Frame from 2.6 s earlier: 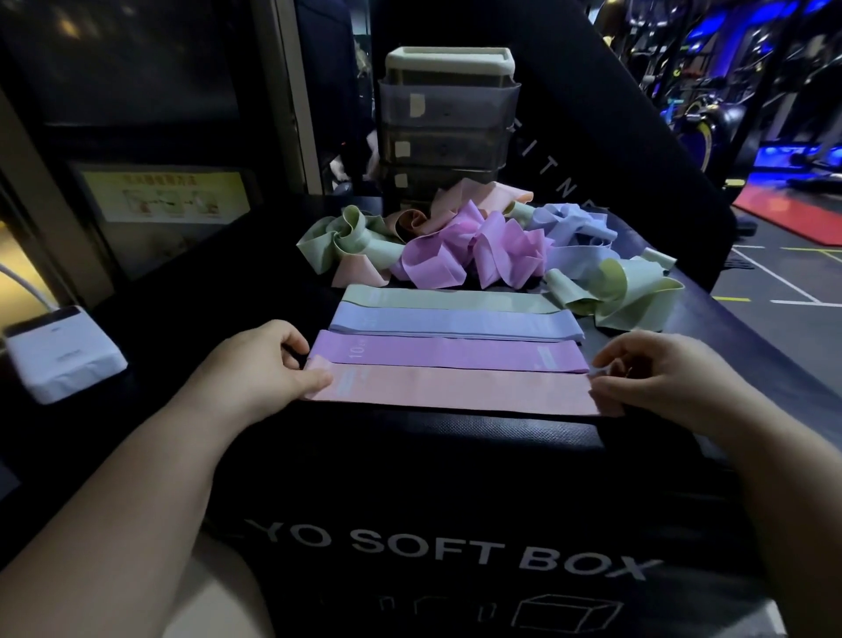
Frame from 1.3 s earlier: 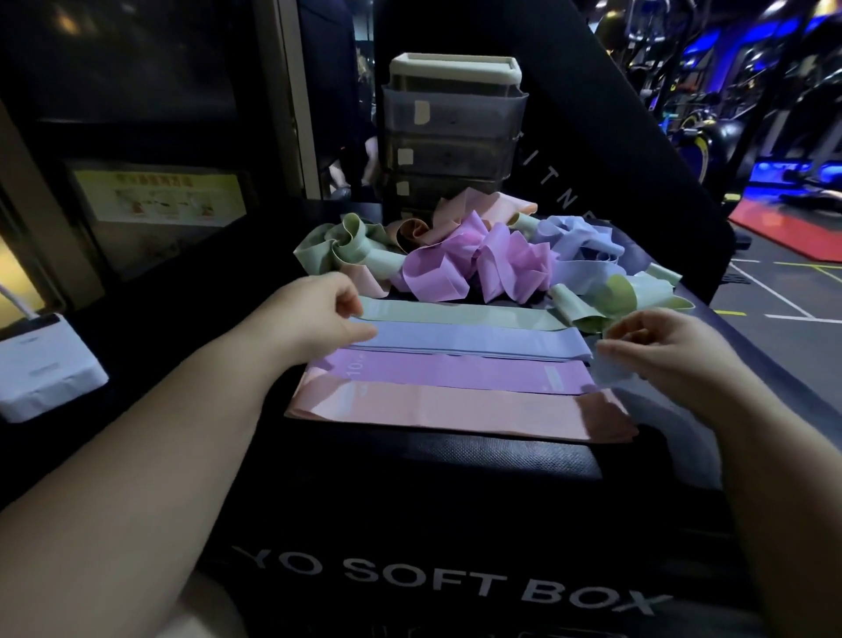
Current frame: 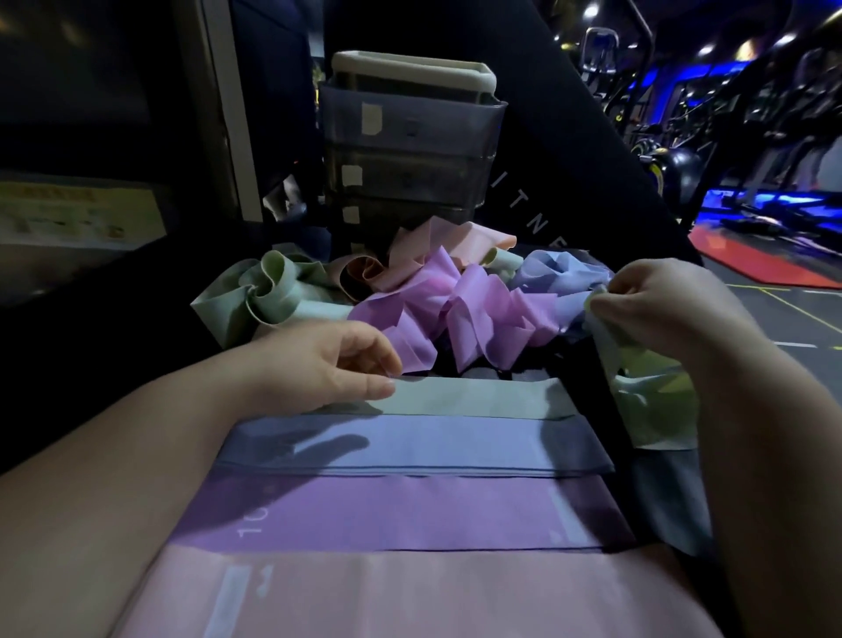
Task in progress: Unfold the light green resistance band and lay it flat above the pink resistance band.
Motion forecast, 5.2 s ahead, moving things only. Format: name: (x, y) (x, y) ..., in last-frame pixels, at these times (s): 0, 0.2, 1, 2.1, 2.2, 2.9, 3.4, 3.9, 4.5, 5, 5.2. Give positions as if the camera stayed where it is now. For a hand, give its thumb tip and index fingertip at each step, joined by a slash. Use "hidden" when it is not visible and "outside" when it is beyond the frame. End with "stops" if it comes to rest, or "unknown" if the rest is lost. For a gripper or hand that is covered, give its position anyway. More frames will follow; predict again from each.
light green resistance band: (645, 388) (647, 391) (584, 401) (508, 396) (510, 400) (438, 344) (419, 296) (418, 285) (426, 289) (419, 276) (404, 295)
left hand: (395, 389)/(401, 373) (401, 396)/(404, 382) (400, 402)/(406, 388) (415, 342)/(414, 329) (402, 335)/(407, 324) (336, 316)/(375, 290) (291, 265)/(310, 237) (291, 269)/(304, 262) (307, 294)/(311, 263) (268, 252)/(281, 246) (263, 253)/(275, 244)
right hand: (599, 300)/(612, 317) (566, 313)/(596, 331) (527, 406)/(530, 350) (457, 364)/(451, 336) (476, 377)/(476, 335) (543, 393)/(559, 379) (548, 290)/(543, 287) (546, 315)/(546, 285) (560, 299)/(552, 276) (573, 299)/(545, 259) (573, 345)/(528, 302)

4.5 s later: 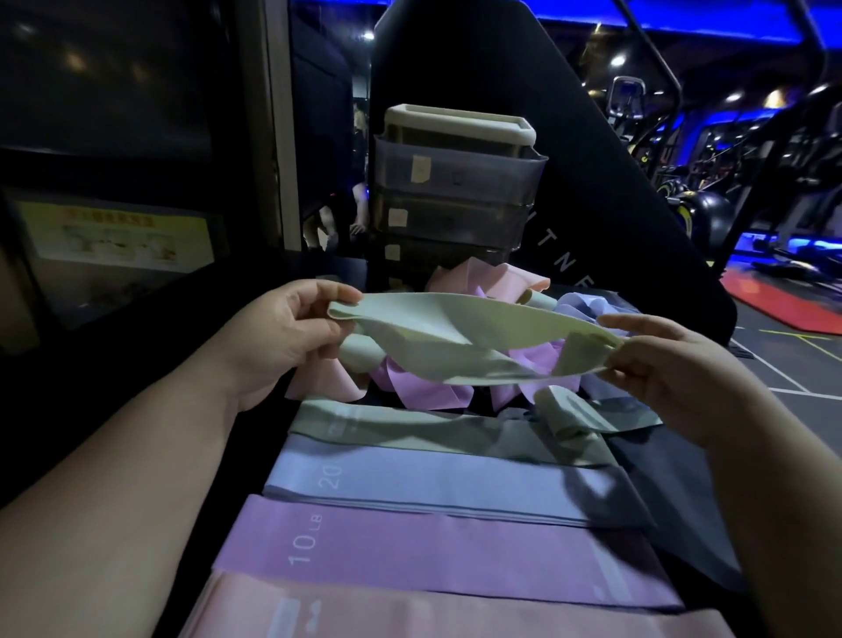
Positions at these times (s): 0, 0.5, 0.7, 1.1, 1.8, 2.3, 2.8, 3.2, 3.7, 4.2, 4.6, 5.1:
light green resistance band: (471, 332) (474, 315) (473, 328) (490, 311) (463, 382) (491, 350) (500, 392) (470, 419) (452, 440) (451, 437) (494, 431) (494, 431)
light green resistance band: (592, 413) (592, 413) (592, 413) (592, 413) (592, 413) (592, 413) (592, 413) (592, 413) (592, 413) (592, 413) (592, 413) (651, 390)
left hand: (358, 330)/(364, 302) (325, 290)/(338, 285) (321, 290)/(333, 284) (323, 282)/(335, 281) (325, 303)/(335, 306) (350, 323)/(349, 320) (374, 397)/(354, 376) (343, 394)/(339, 379) (336, 416)/(338, 389) (333, 418)/(338, 378) (381, 378)/(382, 363) (419, 419)/(426, 403)
right hand: (599, 346)/(590, 323) (612, 348)/(585, 308) (618, 396)/(568, 349) (600, 341)/(583, 330) (527, 383)/(544, 393) (573, 363)/(597, 387) (586, 386)/(613, 403) (578, 403)/(602, 415) (564, 426)/(592, 428) (561, 425)/(603, 433) (584, 382)/(625, 390) (618, 390)/(652, 387)

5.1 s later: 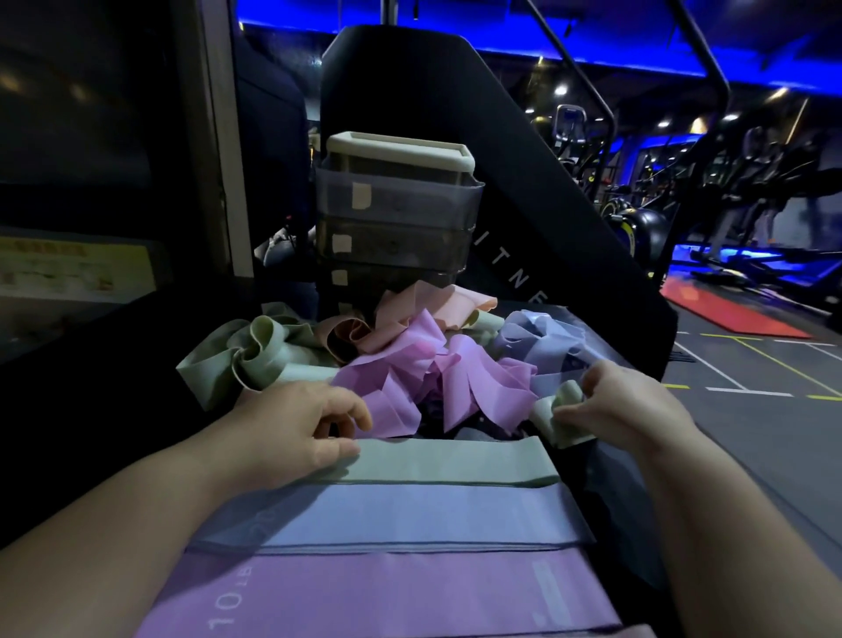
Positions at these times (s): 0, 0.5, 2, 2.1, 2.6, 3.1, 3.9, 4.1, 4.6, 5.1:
light green resistance band: (562, 414) (580, 387) (437, 426) (439, 426) (444, 408) (448, 414) (419, 345) (417, 353) (423, 371) (425, 375)
left hand: (363, 450)/(370, 433) (368, 465)/(374, 449) (381, 424)/(400, 383) (384, 425)/(401, 382) (350, 383)/(372, 346) (359, 397)/(384, 366) (334, 382)/(326, 315) (327, 367)/(319, 301) (292, 356)/(302, 343) (287, 352)/(313, 355)
right hand: (561, 405)/(592, 401) (584, 350)/(588, 358) (478, 405)/(468, 371) (499, 401)/(491, 375) (566, 415)/(551, 418) (539, 432)/(543, 414) (551, 343)/(539, 350) (541, 345)/(524, 352) (553, 331)/(535, 337) (568, 346)/(548, 347)

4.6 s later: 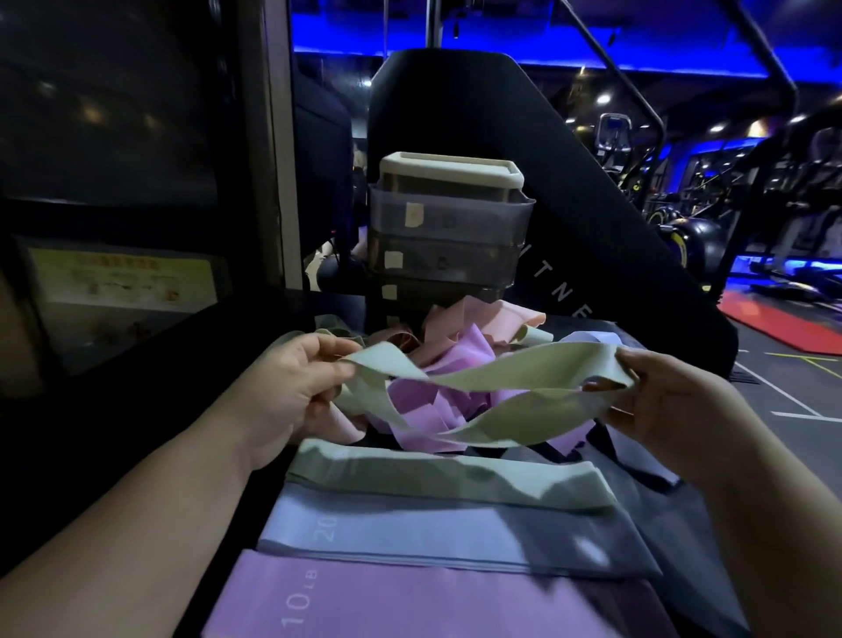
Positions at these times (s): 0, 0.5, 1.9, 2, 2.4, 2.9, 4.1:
light green resistance band: (484, 388) (488, 392) (469, 400) (461, 409) (453, 418) (460, 436) (458, 448)
left hand: (351, 368)/(360, 356) (347, 364)/(371, 368) (322, 393)/(333, 377) (319, 381)/(335, 375) (311, 373)/(344, 373) (338, 395)/(335, 373) (337, 426)/(342, 391)
right hand: (613, 351)/(593, 355) (630, 367)/(608, 367) (588, 393)/(600, 401) (593, 394)/(604, 402) (611, 382)/(603, 384) (599, 426)/(581, 377) (595, 433)/(589, 428)

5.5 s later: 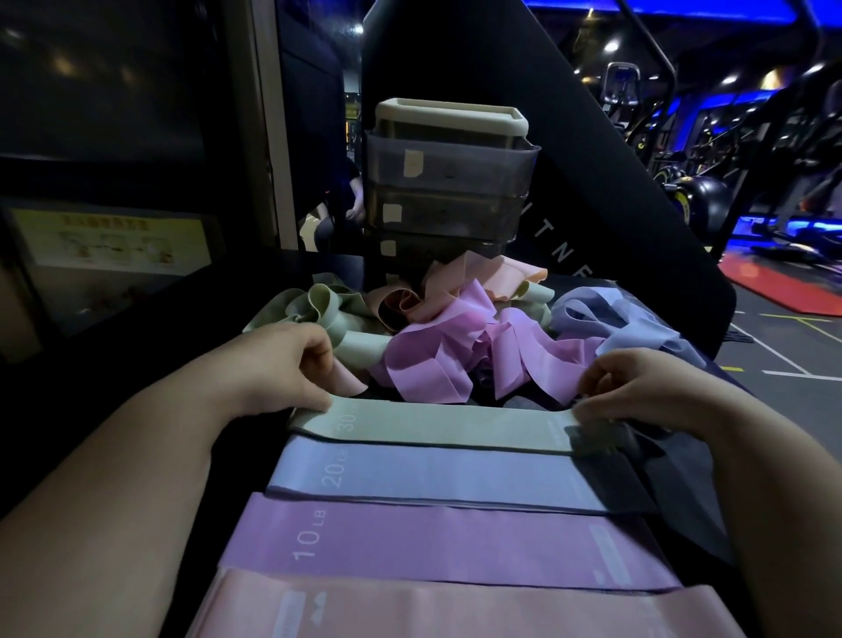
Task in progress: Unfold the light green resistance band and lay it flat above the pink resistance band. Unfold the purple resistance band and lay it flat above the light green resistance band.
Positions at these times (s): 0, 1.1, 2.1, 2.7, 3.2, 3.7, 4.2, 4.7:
purple resistance band: (537, 358) (527, 356) (498, 365) (484, 329) (478, 309) (469, 310) (484, 364) (476, 361)
left hand: (329, 403)/(327, 373) (445, 385)/(459, 361) (453, 376)/(465, 364) (400, 307)/(397, 319) (365, 288)/(364, 298) (350, 271)/(357, 279) (391, 303)/(374, 302) (387, 300)/(373, 328)
right hand: (571, 415)/(581, 403) (530, 355)/(538, 346) (529, 363)/(530, 350) (564, 309)/(576, 317) (540, 370)/(562, 305) (584, 330)/(585, 287) (569, 335)/(556, 329) (594, 356)/(580, 342)

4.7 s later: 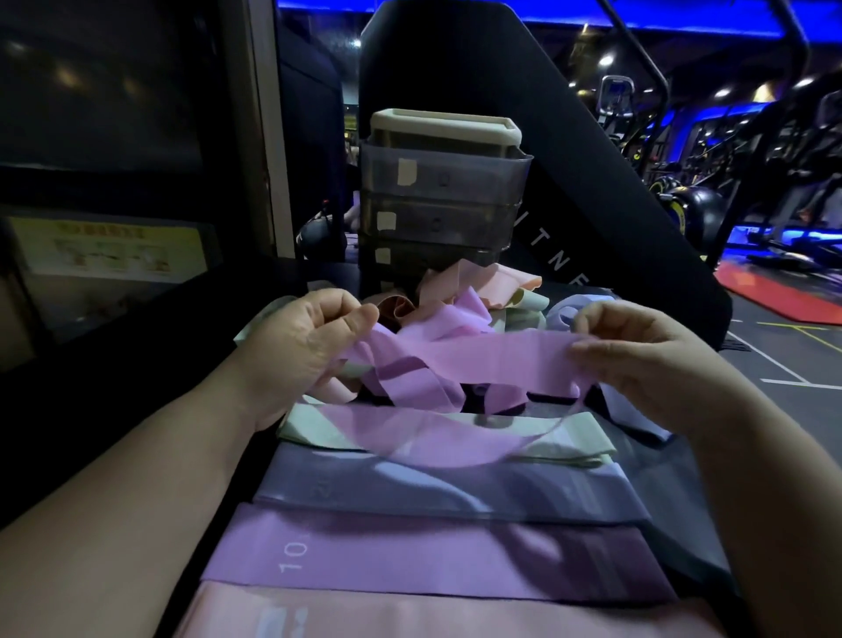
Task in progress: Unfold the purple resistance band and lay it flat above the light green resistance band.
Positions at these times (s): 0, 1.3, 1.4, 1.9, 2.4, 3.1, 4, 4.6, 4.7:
purple resistance band: (467, 368) (507, 337) (506, 346) (493, 359) (480, 378) (464, 396) (451, 344) (454, 394) (458, 407)
left hand: (377, 306)/(364, 334) (388, 366)/(391, 360) (383, 361)/(385, 351) (367, 383)/(358, 371) (331, 401)/(338, 388) (320, 433)/(342, 391) (332, 338)/(328, 321) (318, 415)/(332, 357) (311, 426)/(334, 374)
right hand: (585, 363)/(572, 349) (666, 297)/(653, 309) (681, 297)/(667, 306) (647, 299)/(656, 319) (660, 355)/(639, 346) (600, 373)/(595, 363) (639, 371)/(610, 358) (650, 417)/(582, 348) (653, 429)/(575, 368)

